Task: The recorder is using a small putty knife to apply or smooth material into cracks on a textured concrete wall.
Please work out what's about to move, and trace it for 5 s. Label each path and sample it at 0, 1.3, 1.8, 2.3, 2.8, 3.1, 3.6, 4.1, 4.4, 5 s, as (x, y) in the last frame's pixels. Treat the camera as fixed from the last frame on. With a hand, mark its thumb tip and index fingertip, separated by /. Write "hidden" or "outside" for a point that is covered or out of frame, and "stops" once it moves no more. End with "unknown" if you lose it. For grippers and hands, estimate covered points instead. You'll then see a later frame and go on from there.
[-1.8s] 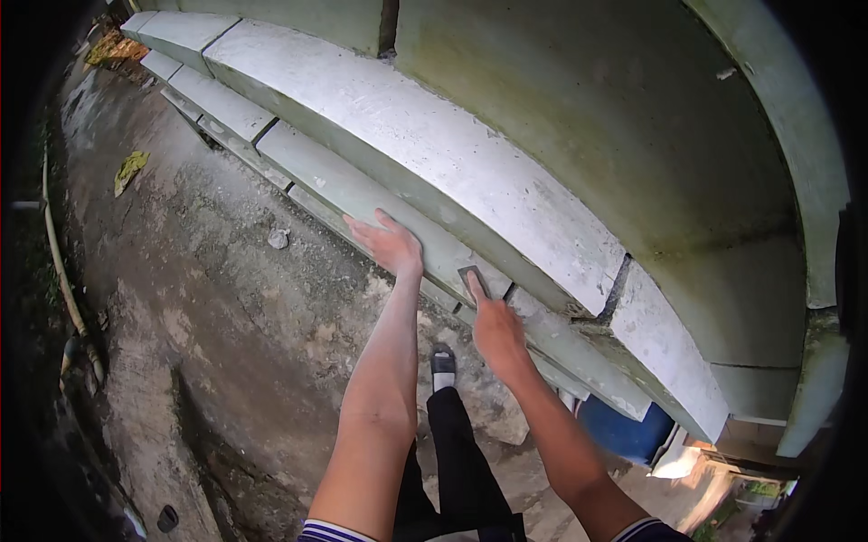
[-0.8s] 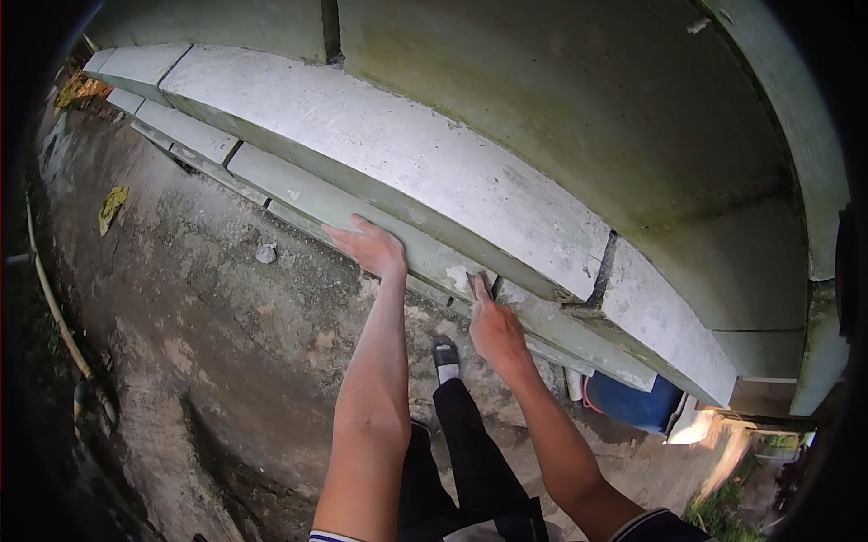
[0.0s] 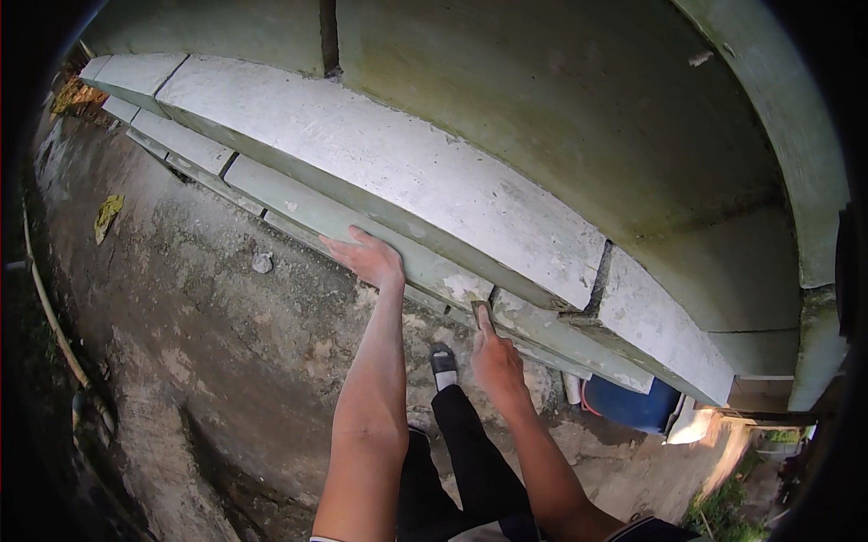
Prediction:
small metal putty knife: (484, 322) (484, 319) (481, 314) (483, 302) (486, 306) (487, 308) (492, 298) (496, 302) (492, 301) (493, 295)
right hand: (481, 335)/(486, 309) (482, 326)/(485, 304) (478, 319)/(479, 299) (477, 309)/(481, 283) (479, 316)/(480, 293) (485, 313)/(486, 295) (487, 304)/(487, 277) (489, 302)/(487, 280) (484, 305)/(484, 281) (492, 314)/(487, 285)

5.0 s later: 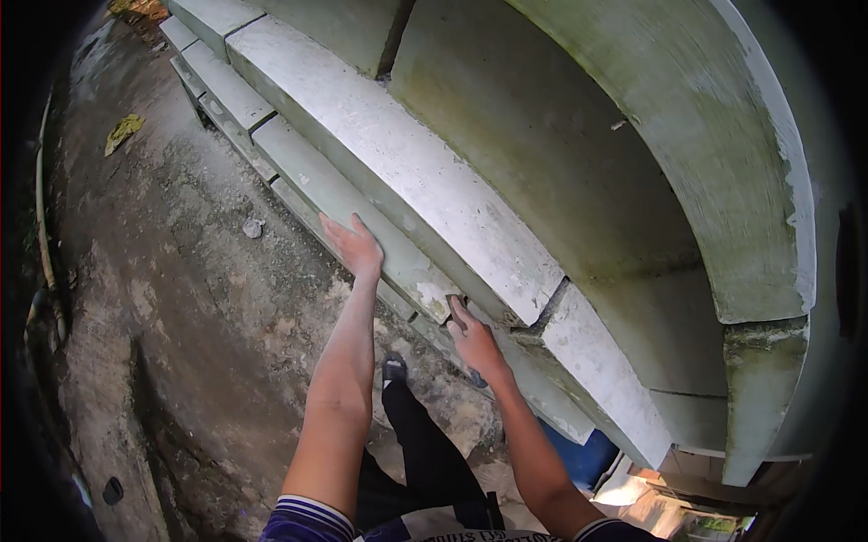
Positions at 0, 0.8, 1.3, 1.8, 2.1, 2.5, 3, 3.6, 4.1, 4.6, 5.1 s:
small metal putty knife: (458, 314) (434, 312) (415, 295) (422, 305) (418, 294) (421, 295) (420, 295) (426, 306) (443, 315) (450, 299) (450, 291)
left hand: (350, 221)/(316, 222) (340, 436)/(331, 422) (326, 441)/(319, 428) (309, 437)/(306, 423) (309, 444)/(305, 430) (324, 453)/(319, 439) (321, 447)/(317, 433) (307, 452)/(303, 436) (294, 449)/(291, 433) (322, 435)/(321, 421) (318, 436)/(315, 427)
right hand: (453, 331)/(455, 304) (447, 333)/(419, 304) (430, 318)/(405, 288) (434, 327)/(411, 296) (426, 320)/(408, 286) (424, 319)/(411, 282) (426, 318)/(412, 282) (428, 325)/(419, 289) (444, 334)/(434, 297) (453, 330)/(441, 289) (451, 315)/(445, 278)

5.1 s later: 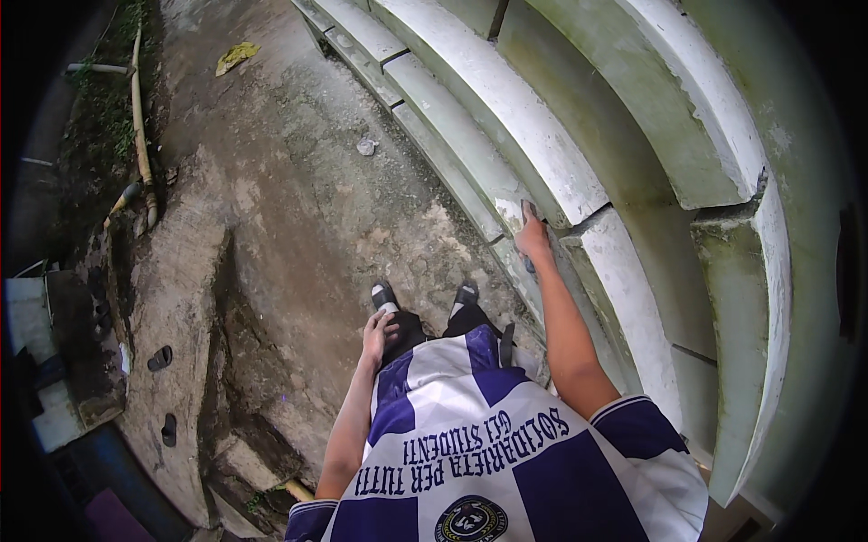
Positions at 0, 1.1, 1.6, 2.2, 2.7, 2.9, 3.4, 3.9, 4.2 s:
small metal putty knife: (528, 217) (526, 238) (526, 246) (523, 240) stops
pair of rolled white sandpaper sheets: hidden hidden hidden outside outside outside hidden (325, 105) (509, 118)
left hand: (384, 316)/(384, 311) (416, 291)/(418, 282) (453, 277)/(456, 266) (431, 149)/(423, 116) unknown
right hand: (524, 237)/(526, 206) (520, 264)/(528, 227) (527, 269)/(525, 239) (520, 263)/(521, 229) (516, 262)/(516, 230) (516, 266)/(516, 232) (516, 267)/(517, 229) (518, 268)/(517, 231) (517, 261)/(519, 230)

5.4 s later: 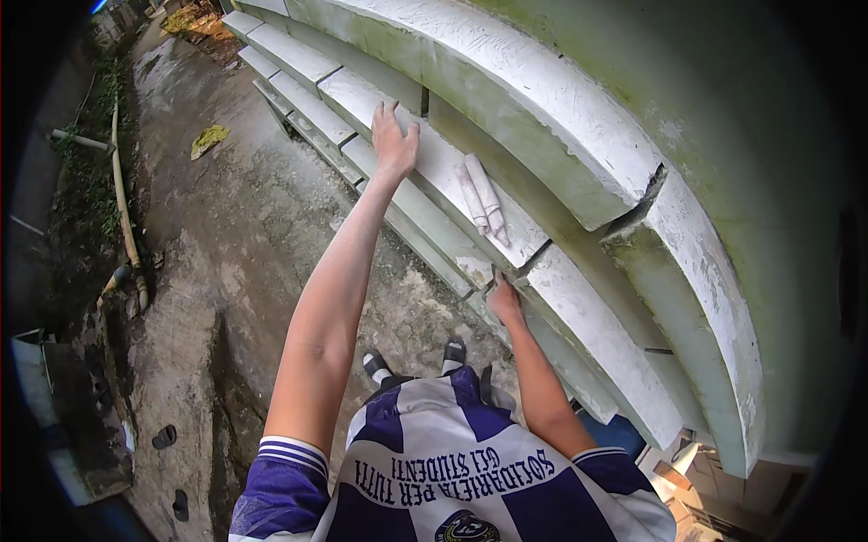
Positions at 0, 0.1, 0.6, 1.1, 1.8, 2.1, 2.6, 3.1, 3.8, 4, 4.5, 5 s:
small metal putty knife: (495, 278) (496, 280) (493, 290) (494, 288) (491, 288) (492, 285) (494, 279) (483, 299) (479, 294) (482, 293) (482, 291) (492, 302)
right hand: (496, 295)/(499, 269) (494, 297)/(498, 272) (492, 312)/(495, 281) (486, 314)/(492, 286) (483, 309)/(493, 283) (487, 308)/(496, 276) (486, 300)/(496, 273) (492, 319)/(483, 290) (498, 313)/(477, 291) (503, 319)/(482, 295) (505, 316)/(479, 291) (516, 329)/(490, 301)

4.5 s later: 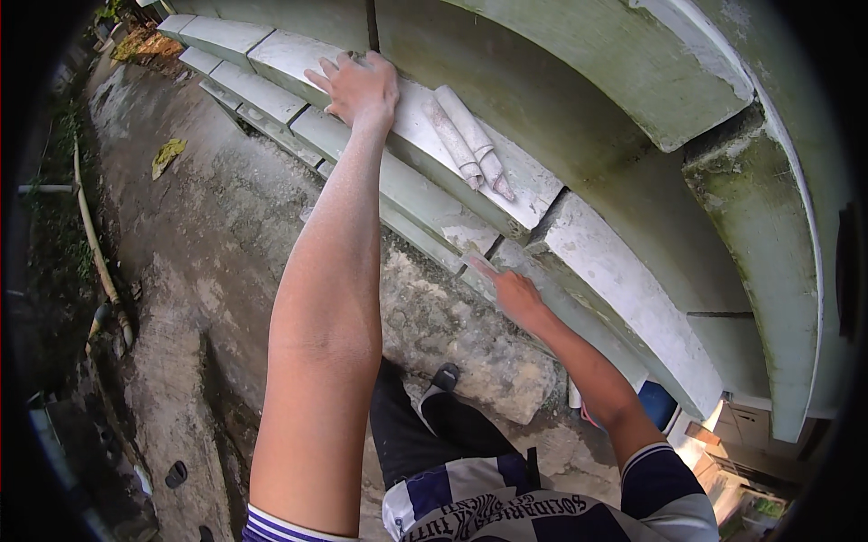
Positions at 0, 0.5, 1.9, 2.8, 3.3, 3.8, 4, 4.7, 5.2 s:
small metal putty knife: (480, 264) (494, 277) (461, 253) (492, 251) (488, 248) (489, 256) (489, 247) (485, 244) (507, 266)
right hand: (511, 291)/(476, 265) (527, 304)/(491, 275) (483, 272)/(453, 248) (507, 274)/(486, 241) (506, 275)/(486, 243) (502, 279)/(486, 245) (502, 266)/(493, 235) (494, 255)/(492, 235) (513, 280)/(506, 255)

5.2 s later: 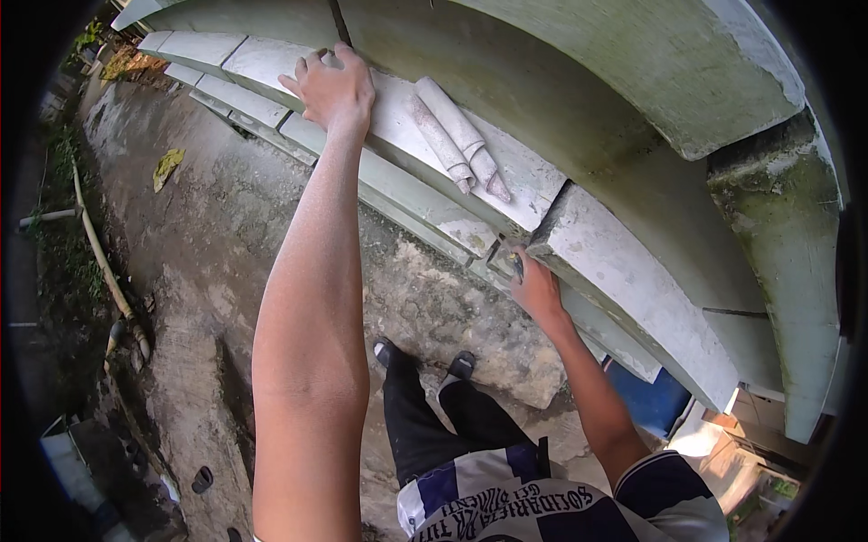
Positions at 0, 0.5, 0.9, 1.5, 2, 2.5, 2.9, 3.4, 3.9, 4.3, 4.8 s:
small metal putty knife: (515, 257) (500, 248) (495, 241) (495, 232) (482, 247) (483, 255) (478, 285) (536, 374) (549, 383) (578, 343) (554, 323)
right hand: (522, 272)/(513, 246) (511, 279)/(496, 241) (508, 265)/(493, 228) (515, 255)/(505, 224) (499, 270)/(479, 233) (492, 289)/(483, 249) (484, 315)/(485, 270) (527, 400)/(539, 365) (543, 411)/(557, 379) (574, 373)/(581, 338) (553, 346)/(553, 303)

